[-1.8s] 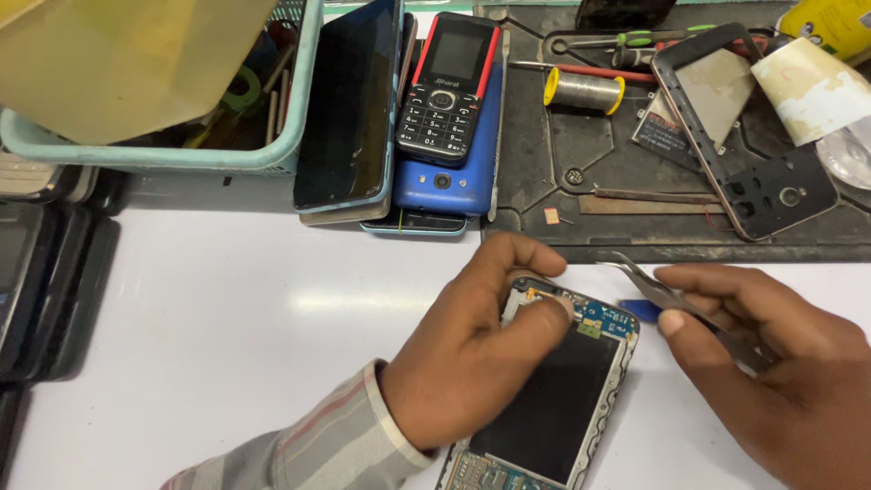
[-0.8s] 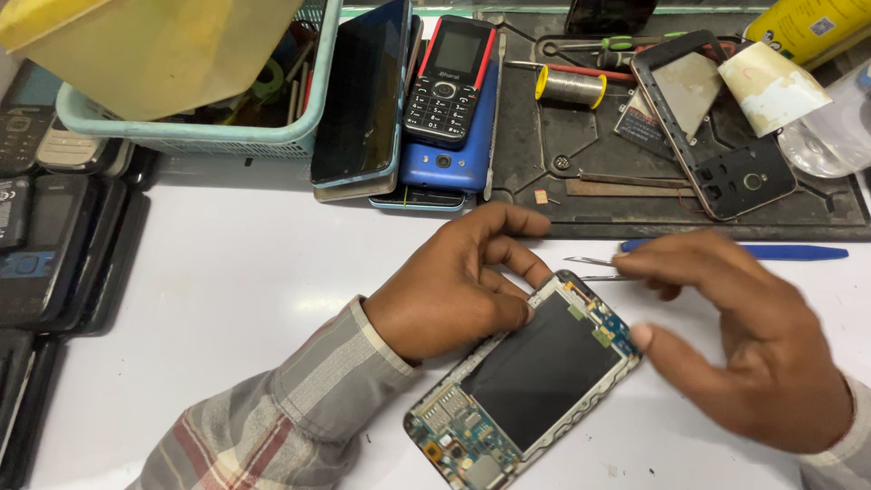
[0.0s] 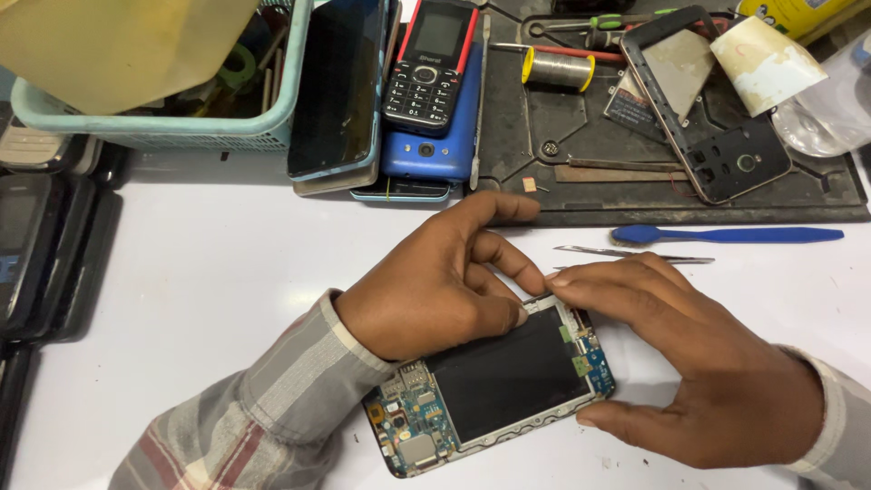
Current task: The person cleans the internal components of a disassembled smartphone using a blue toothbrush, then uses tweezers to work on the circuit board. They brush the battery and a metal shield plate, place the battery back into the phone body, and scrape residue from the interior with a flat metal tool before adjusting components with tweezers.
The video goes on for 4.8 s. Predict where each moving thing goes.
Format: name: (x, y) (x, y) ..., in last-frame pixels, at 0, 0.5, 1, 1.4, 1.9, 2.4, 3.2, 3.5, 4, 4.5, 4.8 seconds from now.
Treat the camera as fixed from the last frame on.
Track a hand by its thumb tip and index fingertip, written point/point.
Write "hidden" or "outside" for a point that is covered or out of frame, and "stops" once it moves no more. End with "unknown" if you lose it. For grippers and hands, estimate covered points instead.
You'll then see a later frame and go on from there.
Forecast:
opened smartphone body: (490, 381) (484, 368) (496, 348) stops
black phone back frame: (705, 106) (705, 106) (705, 106) (705, 106) (705, 106) (705, 106) (705, 106) (689, 75) (681, 66) (579, 161) (595, 178)
left hand: (512, 319)/(531, 217) (480, 280)/(487, 242) (486, 287)/(487, 253) (486, 294)/(492, 256) (483, 284)/(494, 252) (487, 308)/(489, 274) (499, 303)/(498, 274) (509, 279)/(501, 259) stops
right hand: (589, 423)/(563, 286) (588, 397)/(564, 271) (606, 389)/(589, 259) (603, 394)/(589, 245) (610, 399)/(581, 253) (591, 410)/(567, 272) (617, 288)/(617, 229) (671, 148)/(682, 126) (662, 121)/(686, 120) (594, 214)/(608, 190) (639, 140)/(662, 112)

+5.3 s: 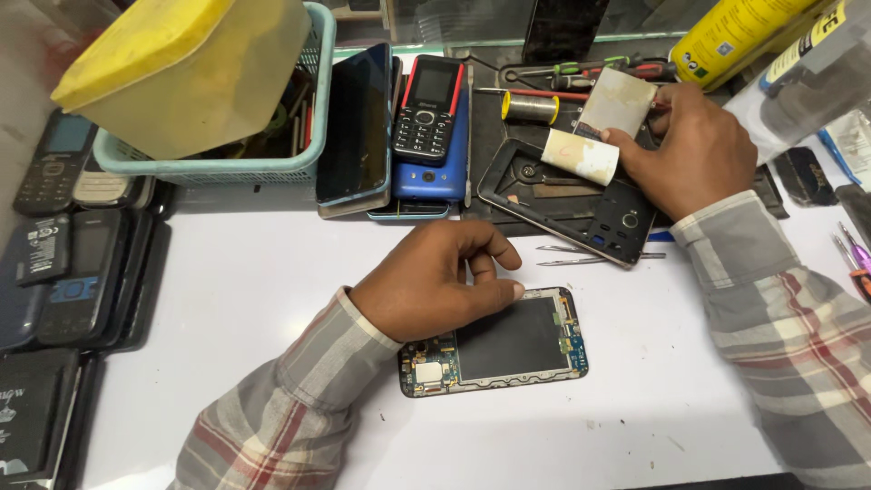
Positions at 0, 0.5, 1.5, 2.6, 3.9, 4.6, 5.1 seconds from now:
black phone back frame: (566, 204) (566, 204) (566, 204) (597, 168) (602, 162) stops
ASUS battery with metal backing: (615, 106) (608, 105) (565, 188) (480, 165) (426, 206) (457, 246) (458, 249)
stained curled paper piece: (580, 157) (580, 157) hidden (630, 121) (646, 130) stops
blue toothbrush: (660, 237) (660, 237) hidden hidden (637, 220) (684, 213) (630, 181)
left hand: (515, 296)/(509, 275) (510, 288)/(505, 267) (515, 229)/(512, 201) (456, 181)/(461, 185) (365, 146)/(489, 165) (379, 158)/(515, 195) (392, 155)/(524, 200)
right hand: (608, 139)/(661, 107) (585, 137)/(645, 88) (611, 164)/(600, 160) (627, 145)/(642, 118) (632, 231)/(626, 199) (698, 184)/(702, 195) (587, 200)/(584, 173)

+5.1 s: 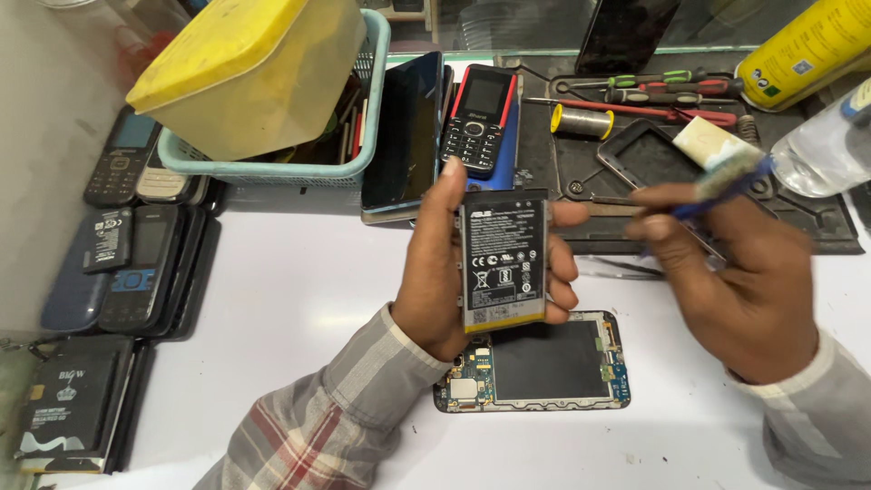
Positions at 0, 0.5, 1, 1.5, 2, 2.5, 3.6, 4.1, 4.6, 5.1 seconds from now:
ASUS battery with metal backing: (504, 261) (521, 280) (531, 295) (531, 297) (531, 290) (524, 283) (505, 266) (506, 268) (514, 258) (528, 270)
blue toothbrush: (701, 204) (626, 240) (608, 253) (606, 247) (626, 241) (637, 227) (631, 243) (625, 251) (630, 225) (635, 212)
left hand: (444, 163)/(576, 214) (469, 180)/(575, 222) (495, 196)/(599, 241) (488, 183)/(601, 226) (487, 179)/(601, 225) (533, 221)/(585, 227) (506, 193)/(516, 210) (511, 205)/(517, 212) (453, 164)/(545, 192) (480, 170)/(581, 185)
right hand: (645, 219)/(643, 190) (618, 256)/(623, 223) (613, 268)/(637, 259) (616, 245)/(639, 239) (634, 242)/(661, 237) (637, 234)/(664, 229) (625, 270)/(651, 265) (622, 267)/(640, 258) (636, 233)/(659, 227) (636, 223)/(655, 216)

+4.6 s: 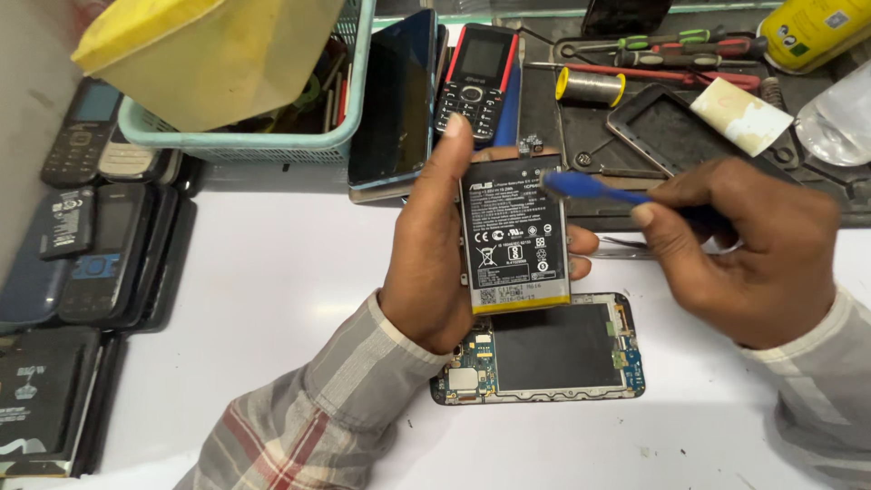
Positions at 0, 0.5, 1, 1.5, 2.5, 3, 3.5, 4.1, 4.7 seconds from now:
ASUS battery with metal backing: (514, 234) (530, 249) (536, 259) (539, 254) (518, 252) (506, 251) (510, 237) (526, 192) (524, 187)
blue toothbrush: (640, 199) (647, 183) (627, 196) (634, 199) (616, 219) (610, 242) (640, 208) (674, 187) (610, 252)
left hand: (447, 130)/(548, 162) (476, 137)/(588, 154) (490, 175)/(590, 159) (506, 165)/(599, 184) (500, 154)/(585, 198) (513, 158)/(561, 194) (517, 153)/(515, 162) (513, 176)/(497, 133) (508, 170)/(514, 146)
right hand: (646, 207)/(671, 200) (647, 196)/(669, 186) (639, 203)/(661, 193) (640, 206)/(670, 201) (615, 228)/(646, 220) (618, 239)/(644, 228) (643, 214)/(669, 201) (676, 188)/(703, 182) (622, 252)/(642, 241)

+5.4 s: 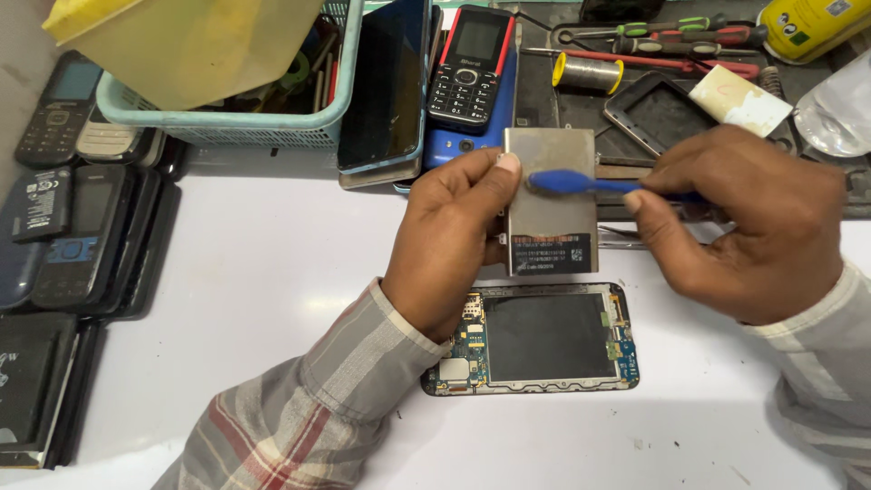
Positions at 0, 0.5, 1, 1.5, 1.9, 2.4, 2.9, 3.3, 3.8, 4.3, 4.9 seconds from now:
ASUS battery with metal backing: (551, 201) (563, 220) (568, 212) (566, 219) (543, 203) (523, 173) (533, 196) (522, 211) (530, 214) (518, 214) (514, 209)
blue toothbrush: (633, 188) (619, 205) (625, 184) (679, 132) (689, 136) (679, 160) (663, 170) (640, 199) (655, 188) (631, 225) (632, 233)
left hand: (506, 154)/(542, 165) (505, 134)/(565, 180) (563, 247)/(573, 171) (551, 250)/(556, 168) (540, 196)/(533, 158) (535, 174)/(521, 155) (538, 219)/(520, 185) (527, 250)/(541, 178) (547, 273)/(531, 171) (543, 255)/(520, 187) (554, 258)/(515, 179)
right hand: (632, 204)/(651, 192) (620, 212)/(639, 198) (627, 192)/(649, 179) (683, 144)/(709, 144) (690, 145)/(715, 146) (683, 163)/(709, 165) (663, 177)/(692, 173) (644, 200)/(671, 190) (656, 204)/(683, 190) (634, 228)/(664, 217) (630, 243)/(667, 226)

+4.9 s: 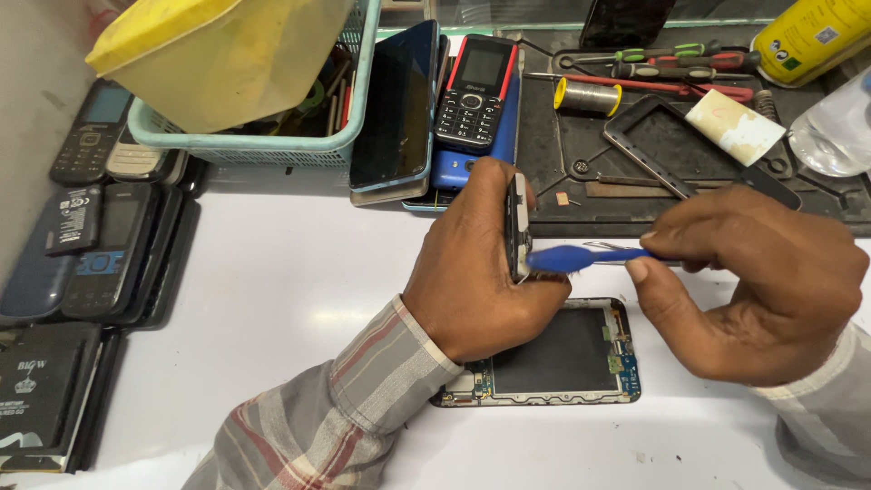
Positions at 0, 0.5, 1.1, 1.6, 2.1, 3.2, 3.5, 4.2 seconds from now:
ASUS battery with metal backing: (519, 229) (519, 224) (538, 246) (516, 226) (518, 253) (511, 235) (523, 243) (513, 241)
blue toothbrush: (633, 253) (660, 241) (649, 226) (653, 193) (653, 192) (618, 217) (611, 207) (581, 267)
left hand: (558, 277)/(519, 201) (544, 259)/(516, 193) (556, 278)/(539, 210) (542, 272)/(565, 207) (501, 229)/(532, 200) (499, 156)/(563, 218) (487, 147)/(575, 194) (473, 137)/(564, 185)
right hand: (631, 262)/(666, 246) (652, 254)/(683, 235) (650, 232)/(679, 222) (659, 204)/(686, 202) (657, 199)/(678, 200) (622, 232)/(638, 211) (626, 227)/(628, 201) (613, 273)/(612, 254)

